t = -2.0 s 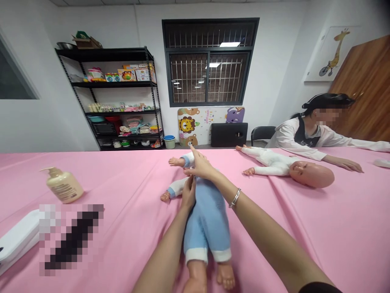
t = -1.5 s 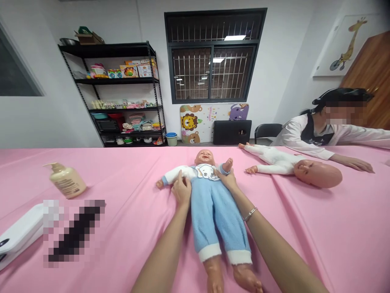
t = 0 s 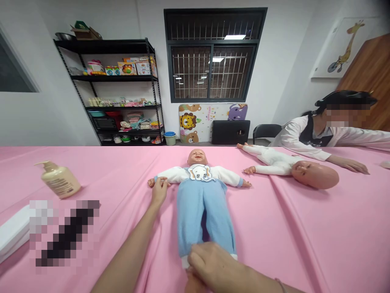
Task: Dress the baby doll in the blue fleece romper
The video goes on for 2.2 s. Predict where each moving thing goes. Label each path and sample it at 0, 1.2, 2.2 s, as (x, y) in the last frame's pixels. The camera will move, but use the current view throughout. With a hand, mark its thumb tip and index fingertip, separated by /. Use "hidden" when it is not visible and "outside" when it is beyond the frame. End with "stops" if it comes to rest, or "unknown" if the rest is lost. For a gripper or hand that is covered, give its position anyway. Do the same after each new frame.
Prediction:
left hand: (166, 181)/(167, 180) (168, 201)/(168, 193) (131, 201)/(126, 192)
right hand: (192, 264)/(196, 269) (222, 205)/(222, 196) (221, 205)/(218, 200)

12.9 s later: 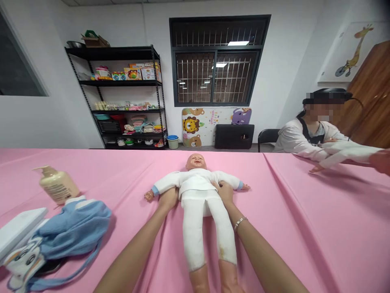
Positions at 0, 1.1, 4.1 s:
blue fleece romper: (68, 234) (68, 234) (125, 279)
left hand: (180, 187)/(180, 189) (179, 198)/(182, 194) (108, 264)/(101, 265)
right hand: (213, 182)/(216, 191) (221, 197)/(217, 194) unknown

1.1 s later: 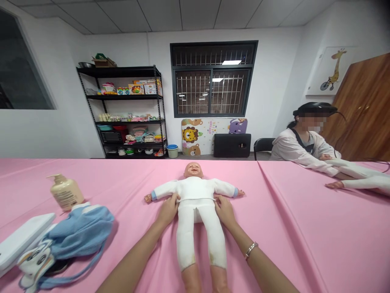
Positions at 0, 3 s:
blue fleece romper: (74, 234) (127, 280)
left hand: (177, 203)/(180, 200) (113, 261)/(106, 263)

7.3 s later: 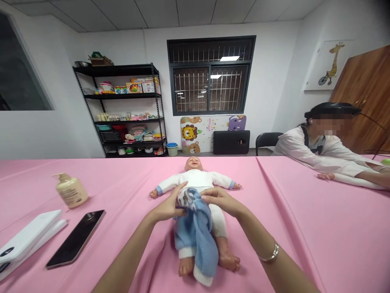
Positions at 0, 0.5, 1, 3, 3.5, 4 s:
baby doll in white top with blue cuffs: (197, 187) (196, 189) (196, 191) (199, 198) (199, 196) (202, 197)
blue fleece romper: (195, 228) (200, 238) (205, 245) (201, 218) (203, 213) (203, 216)
left hand: (185, 212)/(188, 185) (192, 230)/(197, 227) (197, 229)/(211, 228) (184, 193)/(187, 195) (186, 193)/(183, 196) unknown

